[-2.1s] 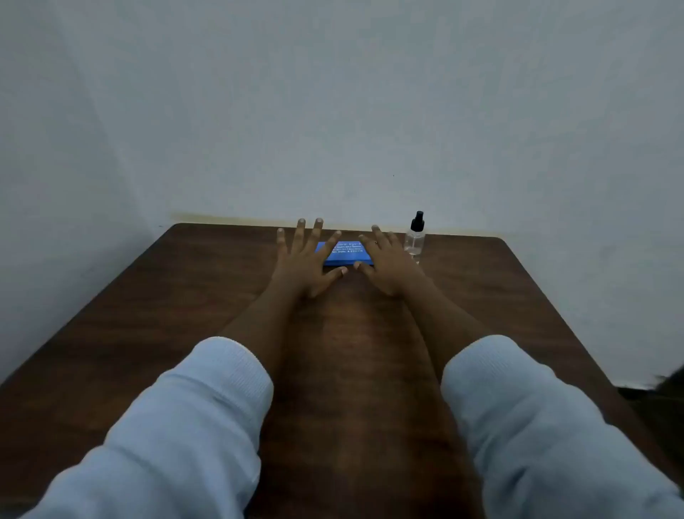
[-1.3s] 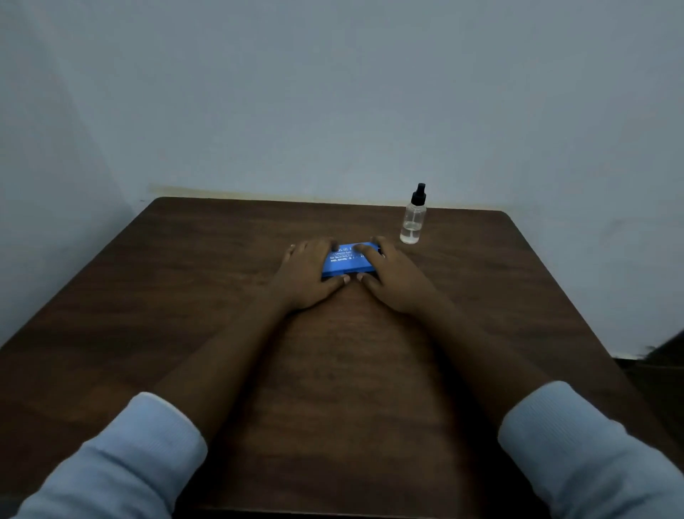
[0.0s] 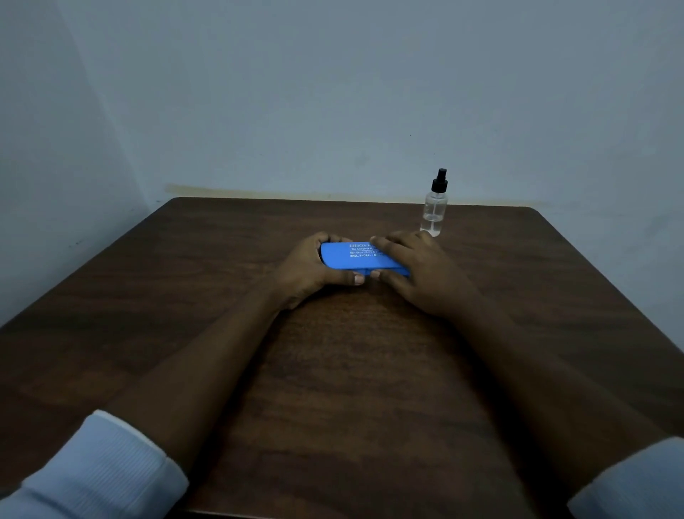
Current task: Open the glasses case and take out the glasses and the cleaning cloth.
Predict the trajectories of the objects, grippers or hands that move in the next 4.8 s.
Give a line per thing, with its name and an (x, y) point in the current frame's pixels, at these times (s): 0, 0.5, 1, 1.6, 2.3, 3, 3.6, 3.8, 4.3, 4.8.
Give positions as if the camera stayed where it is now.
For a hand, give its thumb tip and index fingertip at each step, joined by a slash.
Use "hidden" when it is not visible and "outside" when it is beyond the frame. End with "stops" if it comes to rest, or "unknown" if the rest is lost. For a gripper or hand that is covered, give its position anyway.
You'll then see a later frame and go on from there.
blue glasses case: (366, 258) (372, 260) (371, 261) (367, 255) (370, 256) (366, 255) (340, 240) (335, 239) (333, 228) (333, 228)
round wire-frame glasses: hidden (368, 265) (368, 265) (368, 265) (368, 265) (370, 257) (386, 239) (388, 247) (385, 251) (381, 255)
yellow cleaning cloth: hidden hidden (395, 256) (395, 256) (394, 261) (396, 248) (418, 242) (419, 250) (416, 253) (414, 254)
left hand: (358, 284)/(346, 251) (363, 291)/(350, 240) (349, 243)/(342, 233) (343, 219)/(334, 237) (348, 221)/(338, 230) (343, 221)/(340, 229) (311, 215)/(311, 215) (305, 216)/(307, 216) (326, 203)/(329, 206) (330, 222)/(352, 254)
right hand: (380, 269)/(376, 234) (388, 253)/(386, 231) (394, 261)/(399, 228) (387, 276)/(409, 213) (390, 260)/(388, 252) (387, 251)/(387, 250) (409, 237)/(408, 232) (411, 245)/(410, 239) (407, 249)/(406, 241) (403, 250)/(401, 243)

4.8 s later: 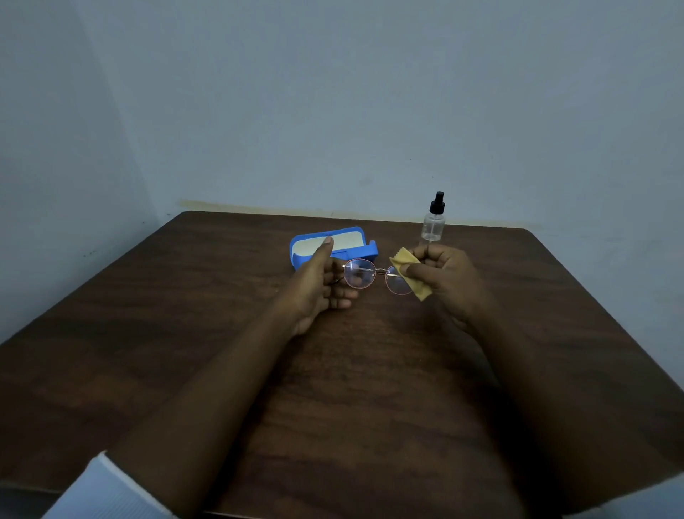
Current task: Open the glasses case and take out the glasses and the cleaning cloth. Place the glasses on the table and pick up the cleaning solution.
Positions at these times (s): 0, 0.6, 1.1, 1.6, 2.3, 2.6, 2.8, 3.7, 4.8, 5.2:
round wire-frame glasses: (381, 273) (380, 278) (344, 249) (350, 255) (364, 266) (364, 262) (366, 260) (373, 264) (384, 273) (390, 269)
yellow cleaning cloth: (411, 273) (412, 274) (418, 269) (405, 322) stops
clear spray bottle with black nozzle: (434, 224) (434, 224) (434, 224) (434, 224) (434, 224) (435, 227) (438, 242) (443, 276) stops
left hand: (333, 241)/(353, 272) (349, 248)/(372, 274) (319, 235)/(339, 253) (323, 239)/(344, 256) (336, 247)/(361, 266) (334, 244)/(361, 263) (334, 242)/(358, 260) (341, 238)/(369, 264) (364, 251)/(364, 270) (336, 242)/(351, 246)
right hand: (401, 269)/(400, 262) (401, 270)/(400, 262) (417, 262)/(414, 258) (392, 318)/(397, 304) (417, 237)/(457, 200) (421, 236)/(435, 228) (424, 251)/(436, 241) (395, 289)/(401, 236) (401, 273)/(379, 291) (403, 270)/(385, 286)

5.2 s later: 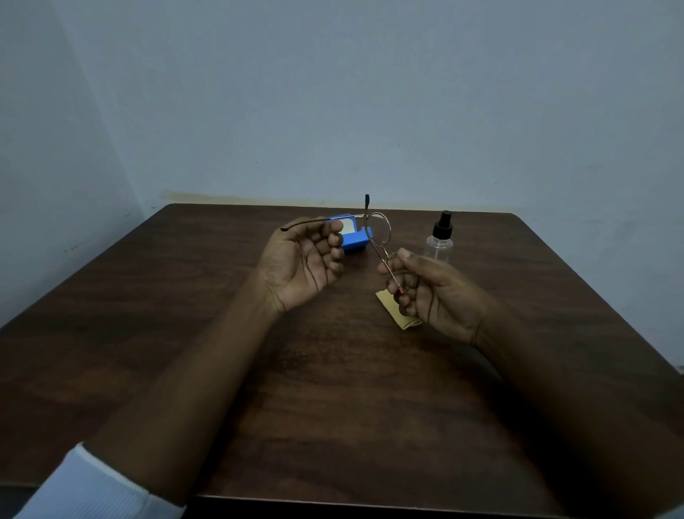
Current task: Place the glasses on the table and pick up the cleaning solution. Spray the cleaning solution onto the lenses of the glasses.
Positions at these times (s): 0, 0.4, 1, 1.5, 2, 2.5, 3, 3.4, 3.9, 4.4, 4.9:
round wire-frame glasses: (384, 251) (382, 256) (418, 227) (397, 237) (421, 212) (388, 229) (385, 237) (369, 223) (370, 230) stops
clear spray bottle with black nozzle: (438, 246) (438, 246) (438, 246) (438, 246) (438, 246) (438, 246) (438, 246) (438, 246) (447, 239) (426, 256) (421, 262)
left hand: (329, 227)/(345, 230) (364, 242)/(361, 245) (363, 252)/(367, 245) (355, 225)/(358, 226) (290, 218)/(299, 220) (380, 262)/(359, 192) (371, 263)/(362, 221) (358, 249)/(346, 209) (357, 252)/(348, 214) (358, 254)/(350, 216) (358, 251)/(347, 220)
right hand: (397, 252)/(379, 270) (390, 263)/(377, 279) (426, 226)/(398, 245) (403, 243)/(391, 254) (413, 240)/(436, 207) (402, 246)/(419, 213) (399, 255)/(411, 220) (443, 228)/(486, 192) (432, 246)/(444, 222) (411, 270)/(420, 199) (403, 269)/(408, 208)

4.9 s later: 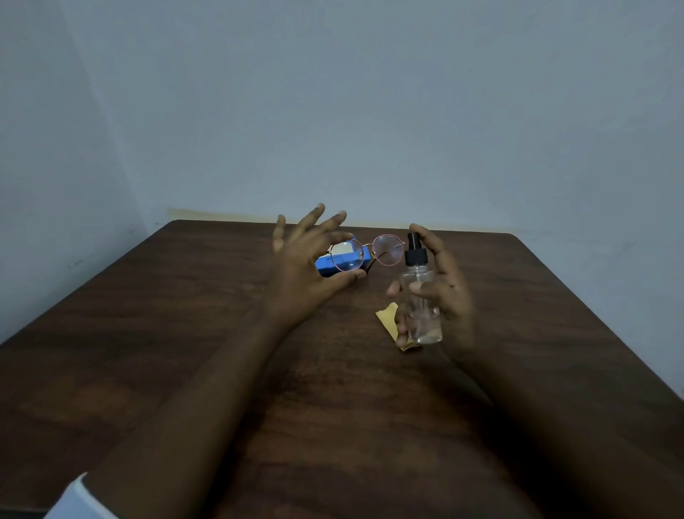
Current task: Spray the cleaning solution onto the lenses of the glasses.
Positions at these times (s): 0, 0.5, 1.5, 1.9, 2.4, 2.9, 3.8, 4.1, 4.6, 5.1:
clear spray bottle with black nozzle: (421, 291) (388, 296) (397, 290) (433, 280) (423, 293) (432, 288) (431, 295) (442, 298) (445, 297) (437, 298)
right hand: (404, 290)/(408, 230) (379, 303)/(376, 248) (389, 288)/(400, 228) (419, 279)/(423, 226) (404, 285)/(415, 230) (415, 270)/(420, 227) (416, 277)/(416, 226) (434, 270)/(419, 236) (435, 267)/(412, 233) (426, 281)/(419, 239)

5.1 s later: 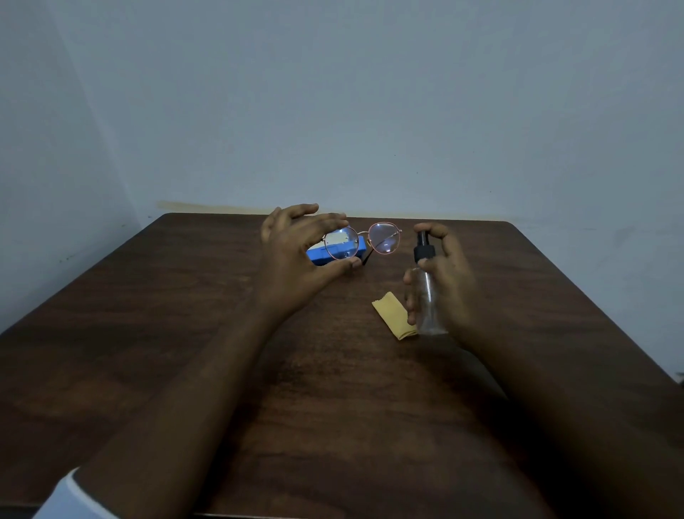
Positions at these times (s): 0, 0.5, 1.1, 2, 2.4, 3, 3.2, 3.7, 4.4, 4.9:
round wire-frame glasses: (363, 237) (370, 240) (370, 240) (321, 204) (325, 202) (380, 240) (379, 241) (378, 240) (386, 248) (387, 249)
clear spray bottle with black nozzle: (429, 285) (424, 271) (425, 271) (426, 273) (456, 252) (405, 291) (403, 293) (405, 292) (427, 271) (427, 270)
left hand: (353, 260)/(341, 223) (359, 263)/(348, 228) (361, 261)/(347, 228) (322, 212)/(328, 216) (316, 214)/(341, 220) (368, 244)/(384, 266) (366, 244)/(383, 267) (365, 242)/(385, 267) (373, 251)/(389, 271) (373, 250)/(391, 270)
right hand: (421, 270)/(413, 227) (413, 269)/(409, 229) (414, 268)/(411, 228) (411, 269)/(407, 222) (443, 248)/(448, 209) (389, 282)/(381, 245) (389, 285)/(379, 246) (390, 285)/(383, 243) (412, 261)/(418, 224) (411, 260)/(417, 226)

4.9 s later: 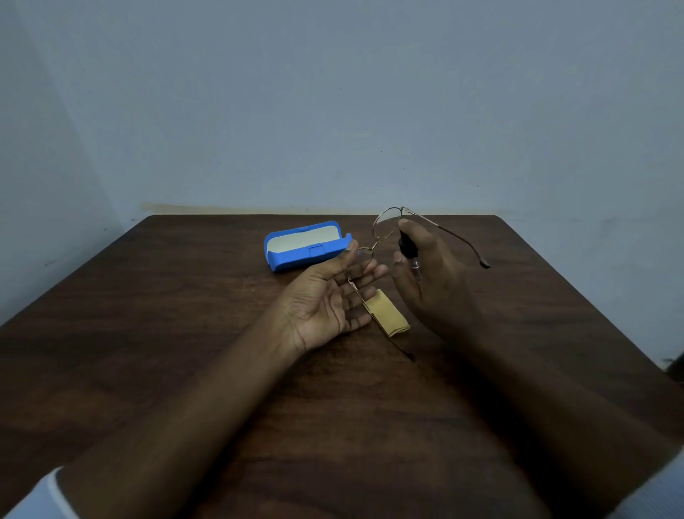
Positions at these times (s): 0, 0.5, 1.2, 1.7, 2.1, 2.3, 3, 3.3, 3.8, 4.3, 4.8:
round wire-frame glasses: (374, 245) (374, 244) (323, 200) (335, 224) (342, 232) (343, 233) (338, 222) (330, 207) (331, 210) (360, 226) (350, 218)
clear spray bottle with black nozzle: (415, 265) (416, 263) (464, 243) (437, 272) (432, 276) (433, 278) (432, 273) (426, 264) (396, 290) (384, 299) (385, 299)
left hand: (360, 247)/(379, 267) (361, 247)/(380, 267) (317, 216)/(304, 195) (326, 235)/(322, 221) (332, 245)/(327, 228) (332, 245)/(327, 228) (322, 230)/(324, 219) (323, 219)/(322, 216) (320, 214)/(339, 225) (347, 234)/(366, 247) (334, 223)/(356, 237)
right hand: (399, 256)/(404, 221) (401, 253)/(407, 217) (451, 226)/(454, 191) (421, 248)/(410, 211) (412, 257)/(397, 225) (411, 258)/(396, 227) (409, 256)/(397, 219) (404, 251)/(402, 206) (376, 268)/(370, 230) (361, 289)/(350, 254) (359, 288)/(350, 256)

